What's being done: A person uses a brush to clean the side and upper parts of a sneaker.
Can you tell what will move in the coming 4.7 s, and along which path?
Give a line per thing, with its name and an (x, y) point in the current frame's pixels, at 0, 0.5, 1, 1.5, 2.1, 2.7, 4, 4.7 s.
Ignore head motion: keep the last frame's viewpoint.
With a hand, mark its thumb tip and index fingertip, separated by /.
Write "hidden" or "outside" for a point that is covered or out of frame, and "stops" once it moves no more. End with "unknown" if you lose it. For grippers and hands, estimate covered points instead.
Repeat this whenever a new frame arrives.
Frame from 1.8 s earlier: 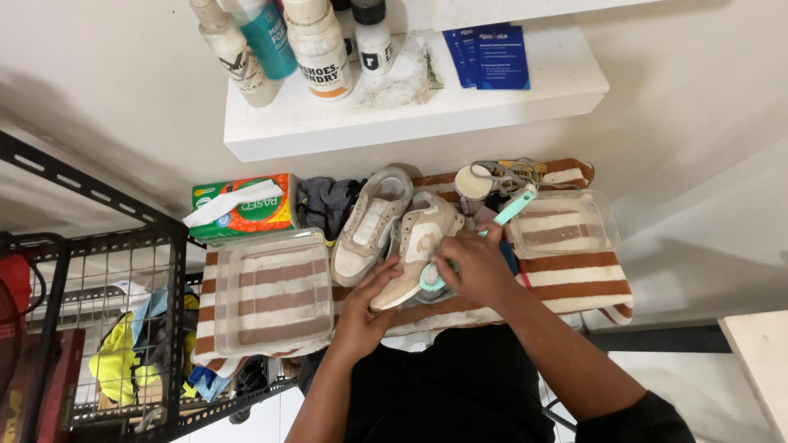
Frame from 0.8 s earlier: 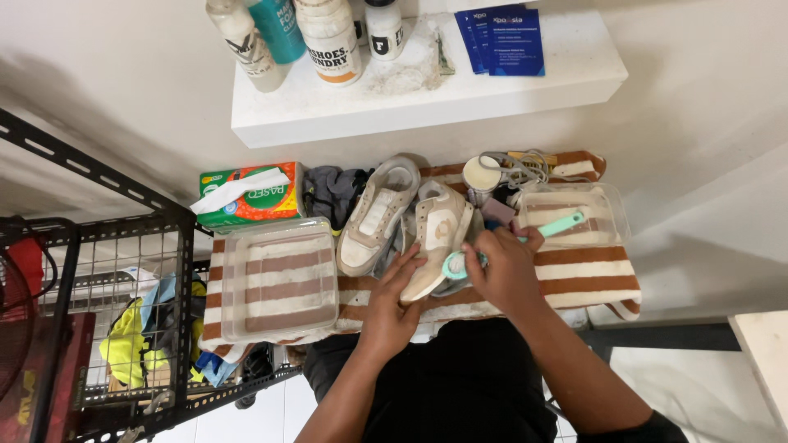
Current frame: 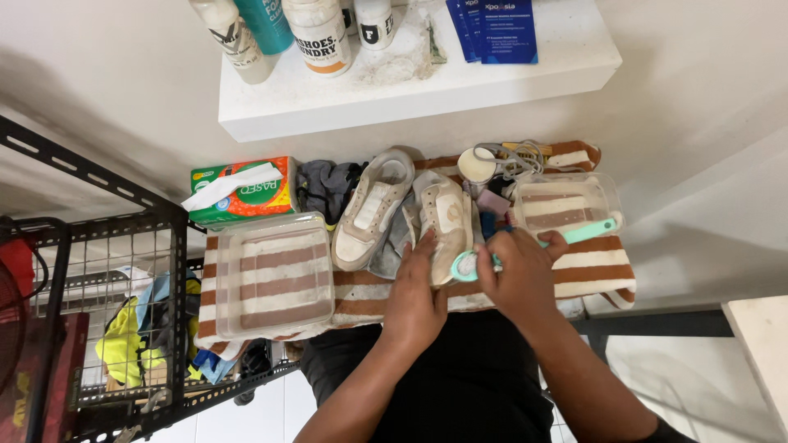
beige and white sneaker: (446, 225) (449, 224) (441, 229) (416, 244) (412, 242) (418, 244) (422, 239) (369, 241)
mint green brush: (536, 245) (548, 242) (524, 234) (493, 222) (501, 207) (495, 235) (495, 251) (492, 264)
left hand: (444, 293)/(439, 247) (450, 289)/(428, 241) (429, 297)/(439, 253) (396, 312)/(402, 278) (390, 310)/(398, 275) (398, 307)/(403, 274) (405, 306)/(406, 271) (316, 305)/(321, 274)
right hand: (479, 251)/(493, 266) (488, 246)/(506, 258) (473, 243)/(488, 252) (445, 246)/(452, 253) (457, 228)/(461, 237) (452, 250)/(463, 255) (440, 262)/(447, 270) (449, 194)/(455, 183)

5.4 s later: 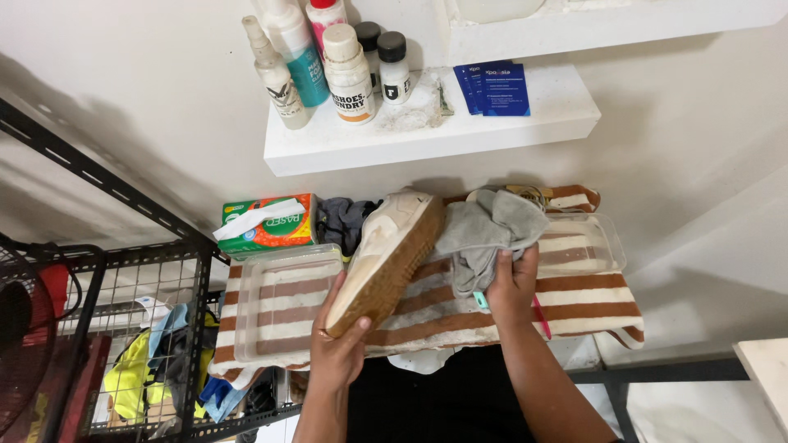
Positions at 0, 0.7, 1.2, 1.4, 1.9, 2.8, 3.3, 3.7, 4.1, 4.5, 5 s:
beige and white sneaker: (385, 260) (405, 250) (415, 241) (416, 242) (420, 251) (404, 250) (396, 254) (406, 253) (407, 238) (400, 243) (383, 248)
light grey cloth: (489, 236) (406, 285) (415, 298) (454, 260) (423, 262) (450, 250) (471, 246) (423, 257) (451, 257) (442, 274) (447, 283)
left hand: (370, 326)/(345, 279) (415, 317)/(403, 274) (418, 292)/(412, 261) (414, 304)/(406, 255) (402, 292)/(397, 275) (369, 288)/(373, 261) (364, 301)/(354, 269) (386, 298)/(378, 262) (384, 282)/(372, 249) (386, 285)/(363, 252) (391, 308)/(366, 270)
right hand: (503, 255)/(513, 232) (415, 331)/(408, 311) (419, 336)/(416, 324) (462, 286)/(453, 271) (411, 311)/(399, 299) (404, 330)/(391, 318) (516, 239)/(501, 217) (417, 317)/(395, 301) (438, 279)/(434, 245) (413, 316)/(415, 272) (465, 270)/(468, 253)

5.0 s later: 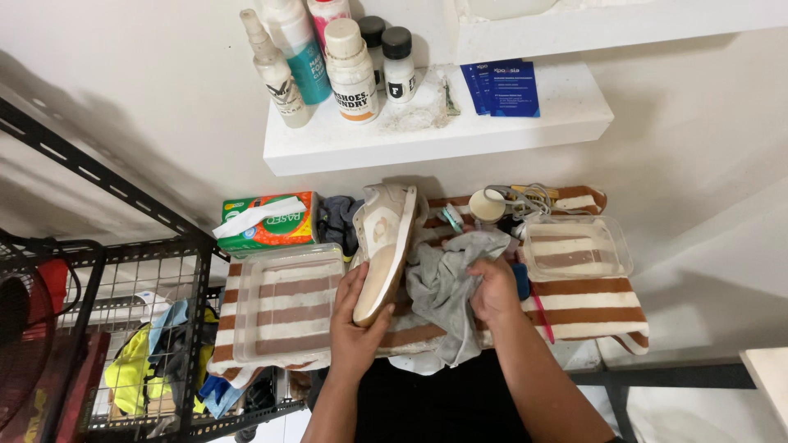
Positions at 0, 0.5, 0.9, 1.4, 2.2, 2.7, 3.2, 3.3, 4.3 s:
beige and white sneaker: (385, 250) (404, 248) (403, 236) (416, 258) (404, 274) (449, 242) (396, 255) (388, 253) (412, 250)
light grey cloth: (451, 285) (439, 276) (424, 297) (456, 281) (459, 325) stops
left hand: (393, 311)/(368, 271) (395, 320)/(394, 276) (414, 311)/(399, 265) (401, 335)/(404, 292) (387, 357)/(374, 319) (432, 335)/(406, 285) (406, 294)/(384, 260) (399, 291)/(374, 257) (423, 284)/(407, 254)
right hand: (469, 272)/(472, 254) (439, 282)/(429, 270) (417, 330)/(410, 315) (456, 264)/(450, 253) (493, 251)/(463, 229) (510, 243)/(510, 214) (482, 264)/(477, 244) (465, 266)/(466, 249) (460, 248)/(467, 253)

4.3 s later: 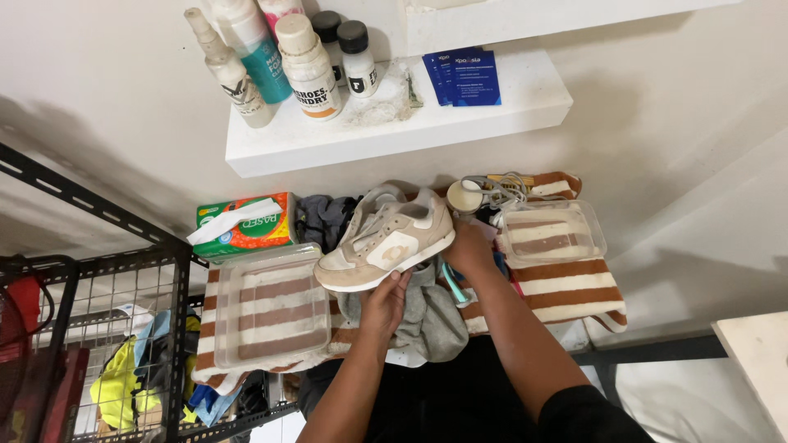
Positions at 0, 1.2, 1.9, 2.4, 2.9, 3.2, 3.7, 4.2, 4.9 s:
beige and white sneaker: (388, 246) (383, 267) (386, 263) (392, 262) (384, 265) (387, 264) (384, 263) (378, 271) (377, 272)
mint green brush: (451, 278) (590, 258) (597, 268) (601, 264) (596, 279) (596, 289) (587, 284) (500, 261) (515, 247)
left hand: (401, 278)/(384, 250) (397, 297)/(379, 273) (400, 292)/(380, 273) (411, 286)/(390, 271) (400, 291)/(382, 269) (405, 290)/(388, 271) (400, 291)/(386, 272) (401, 293)/(385, 273) (404, 303)/(377, 277)
right hand: (438, 240)/(445, 245) (564, 251)/(556, 235) (565, 259)/(555, 248) (564, 256)/(556, 248) (562, 266)/(554, 252) (559, 276)/(556, 268) (544, 270)/(548, 258) (430, 278)/(444, 249) (445, 274)/(452, 251)

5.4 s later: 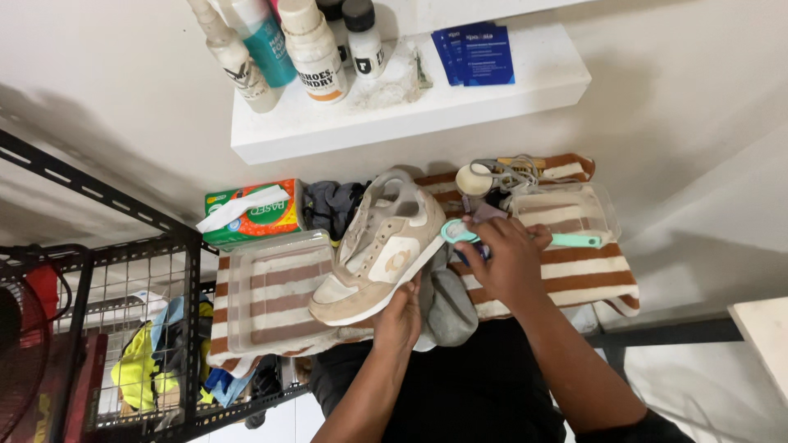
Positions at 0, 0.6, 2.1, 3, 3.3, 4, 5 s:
mint green brush: (522, 237) (492, 255) (507, 242) (526, 247) (511, 257) (506, 247) (529, 243)
left hand: (414, 290)/(403, 266) (412, 291)/(390, 259) (406, 291)/(382, 260) (414, 291)/(395, 261) (409, 293)/(391, 262) (406, 291)/(397, 262) (418, 270)/(403, 249)
right hand: (445, 262)/(456, 246) (436, 274)/(445, 260) (444, 268)/(449, 251) (460, 265)/(466, 250) (448, 273)/(454, 253) (443, 271)/(451, 256) (478, 256)/(491, 244)

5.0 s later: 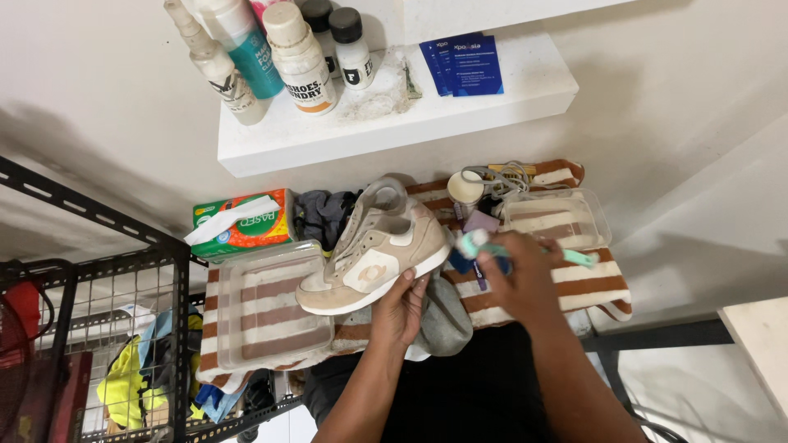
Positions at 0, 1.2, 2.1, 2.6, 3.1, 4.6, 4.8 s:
beige and white sneaker: (374, 265) (378, 277) (378, 273) (371, 284) (371, 286) (375, 275) (377, 270)
mint green brush: (526, 251) (526, 239) (520, 244) (518, 253) (523, 243) (532, 235) (520, 248)
left hand: (414, 278)/(398, 257) (435, 292)/(415, 262) (438, 295)/(419, 266) (430, 295)/(408, 267) (425, 293)/(401, 268) (420, 288)/(398, 264) (428, 293)/(414, 269)
right hand: (475, 264)/(487, 252) (468, 256)/(484, 280) (469, 262)/(486, 288) (475, 264)/(481, 284) (474, 254)/(475, 271) (485, 247)/(488, 264) (483, 258)/(490, 280)

